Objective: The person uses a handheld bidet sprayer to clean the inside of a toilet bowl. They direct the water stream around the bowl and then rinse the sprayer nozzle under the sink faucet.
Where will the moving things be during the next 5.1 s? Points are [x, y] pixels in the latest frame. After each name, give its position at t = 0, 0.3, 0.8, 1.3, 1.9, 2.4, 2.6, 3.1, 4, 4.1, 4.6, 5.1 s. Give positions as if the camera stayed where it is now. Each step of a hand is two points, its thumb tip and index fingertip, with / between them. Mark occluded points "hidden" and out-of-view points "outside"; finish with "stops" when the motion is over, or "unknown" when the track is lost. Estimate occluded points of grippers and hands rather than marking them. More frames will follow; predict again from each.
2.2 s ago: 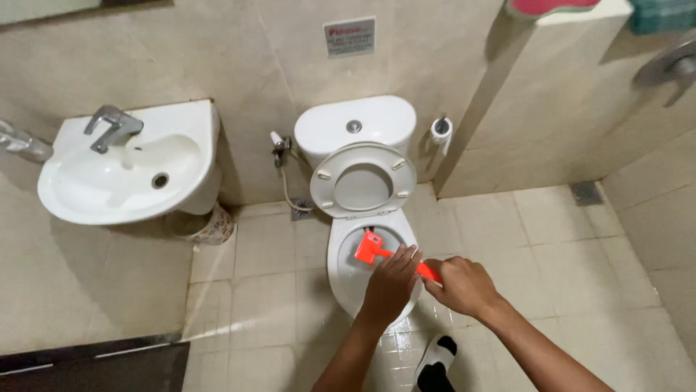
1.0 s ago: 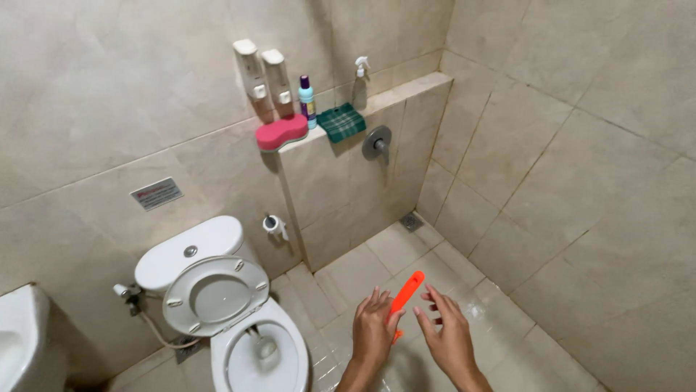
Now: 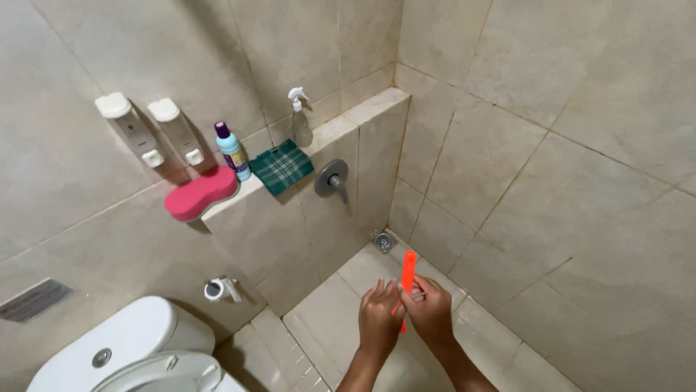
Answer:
orange toilet brush: [407, 285] [417, 274] [421, 263] [423, 257] [403, 257] [391, 266] [390, 270] [388, 273] [391, 271] [392, 269] [393, 260] [362, 299]
left hand: [403, 304]/[400, 288] [410, 297]/[412, 267] [428, 280]/[425, 248] [446, 270]/[433, 243] [423, 263]/[407, 242] [408, 260]/[391, 244] [408, 258]/[390, 244] [404, 258]/[389, 248] [399, 266]/[388, 258] [399, 264]/[387, 256] [400, 254]/[390, 247] [396, 267]/[383, 261]
right hand: [403, 289]/[410, 276] [415, 269]/[422, 257] [427, 252]/[431, 241] [437, 241]/[435, 230] [410, 239]/[409, 231] [394, 243]/[391, 238] [393, 247]/[390, 243] [389, 249]/[388, 245] [389, 256]/[387, 255] [389, 253]/[388, 251] [392, 246]/[391, 243] [394, 256]/[395, 248]

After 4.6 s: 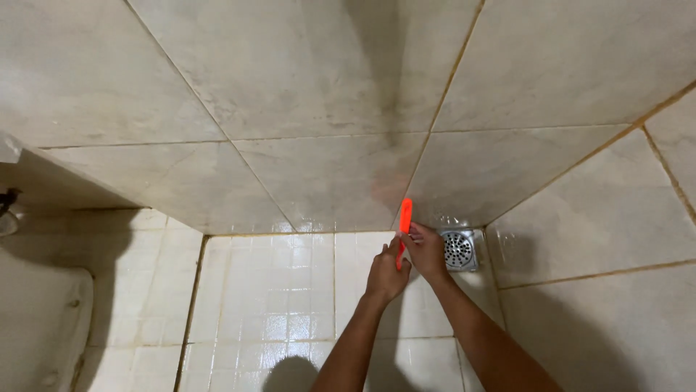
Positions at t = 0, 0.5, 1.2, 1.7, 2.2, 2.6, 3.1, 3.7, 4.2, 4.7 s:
orange toilet brush: [403, 229] [331, 256] [331, 256] [331, 256] [331, 256] hidden hidden hidden hidden hidden
left hand: [404, 261]/[396, 232] [387, 272]/[373, 245] [331, 308]/[301, 284] outside/[210, 372] outside outside outside outside outside outside
right hand: [401, 232]/[405, 223] [396, 249]/[408, 231] [341, 319]/[338, 271] outside/[277, 326] outside outside outside outside outside outside

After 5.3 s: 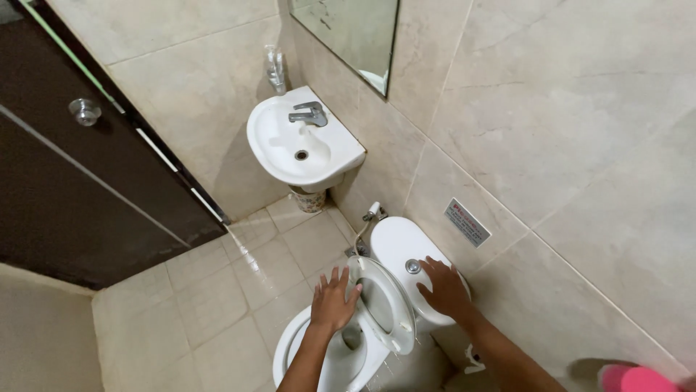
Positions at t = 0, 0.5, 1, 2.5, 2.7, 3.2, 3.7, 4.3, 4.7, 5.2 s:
white handheld bidet sprayer: [374, 210] [374, 210] [374, 210] [358, 217] [349, 213] [317, 227] [308, 260] [329, 298] [371, 344] outside
left hand: [360, 288]/[345, 266] [357, 276]/[344, 257] [358, 250]/[343, 239] [362, 231]/[351, 215] [351, 227]/[339, 209] [320, 249]/[301, 221] [311, 287]/[285, 257] [314, 306]/[320, 293] [358, 352]/[370, 348] outside
right hand: [419, 285]/[421, 261] [418, 277]/[421, 255] [394, 234]/[391, 218] [361, 219]/[354, 209] [352, 217]/[345, 207] [314, 230]/[312, 218] [299, 267]/[301, 250] [321, 305]/[321, 285] [364, 351]/[365, 330] outside/[419, 384]

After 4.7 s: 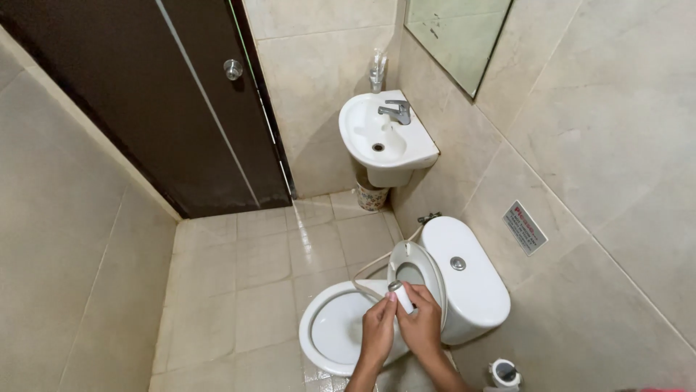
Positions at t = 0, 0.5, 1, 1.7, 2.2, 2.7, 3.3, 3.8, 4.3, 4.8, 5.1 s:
white handheld bidet sprayer: [403, 298] [443, 365] [431, 385] outside outside outside outside outside outside outside outside
left hand: [392, 296]/[402, 301] [433, 362]/[443, 359] [443, 390]/[439, 377] outside outside outside outside outside outside outside outside
right hand: [396, 298]/[402, 282] [437, 363]/[439, 338] [462, 376]/[440, 358] outside/[407, 370] outside outside outside outside outside outside outside

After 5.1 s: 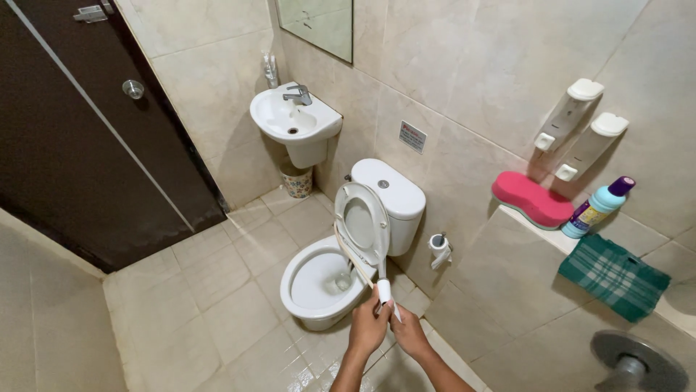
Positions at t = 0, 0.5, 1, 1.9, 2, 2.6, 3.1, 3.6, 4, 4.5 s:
white handheld bidet sprayer: [386, 295] [399, 292] [415, 286] [420, 286] [420, 286] [417, 291] [416, 292] [416, 293] stops
left hand: [391, 301]/[378, 286] [408, 297]/[392, 283] [427, 290]/[409, 278] [435, 290]/[415, 279] [434, 290]/[415, 279] [431, 295]/[412, 284] [430, 295]/[413, 286] [429, 295]/[414, 287] [428, 296]/[411, 288] [424, 296]/[408, 289]
right hand: [388, 309]/[384, 314] [403, 305]/[398, 311] [418, 298]/[413, 306] [424, 297]/[422, 308] [424, 296]/[421, 309] [422, 303]/[416, 311] [421, 305]/[419, 317] [421, 304]/[418, 318] [421, 306]/[421, 322] [416, 306]/[421, 324]

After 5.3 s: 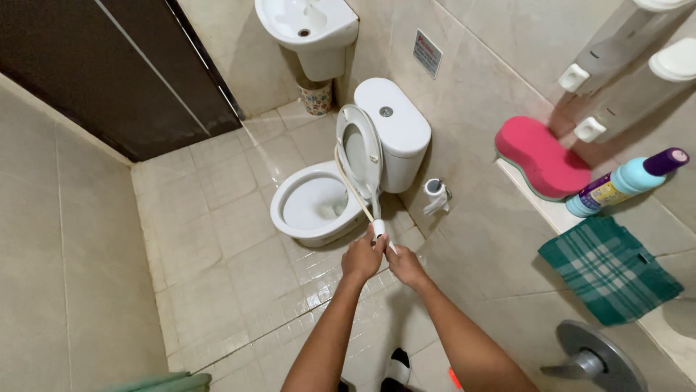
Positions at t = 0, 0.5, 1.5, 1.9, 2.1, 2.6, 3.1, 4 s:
white handheld bidet sprayer: [381, 232] [383, 220] [384, 214] [382, 216] [381, 212] [388, 199] [393, 197] [394, 197]
left hand: [386, 237]/[373, 225] [389, 225]/[378, 216] [390, 218]/[378, 208] [387, 220]/[377, 213] [386, 216]/[375, 206] [394, 205]/[381, 192] [402, 203]/[385, 190] [403, 201]/[386, 190]
right hand: [386, 245]/[386, 256] [388, 234]/[392, 249] [389, 226]/[393, 245] [386, 228]/[391, 246] [385, 225]/[391, 242] [394, 211]/[394, 230] [399, 210]/[397, 226] [398, 210]/[401, 227]

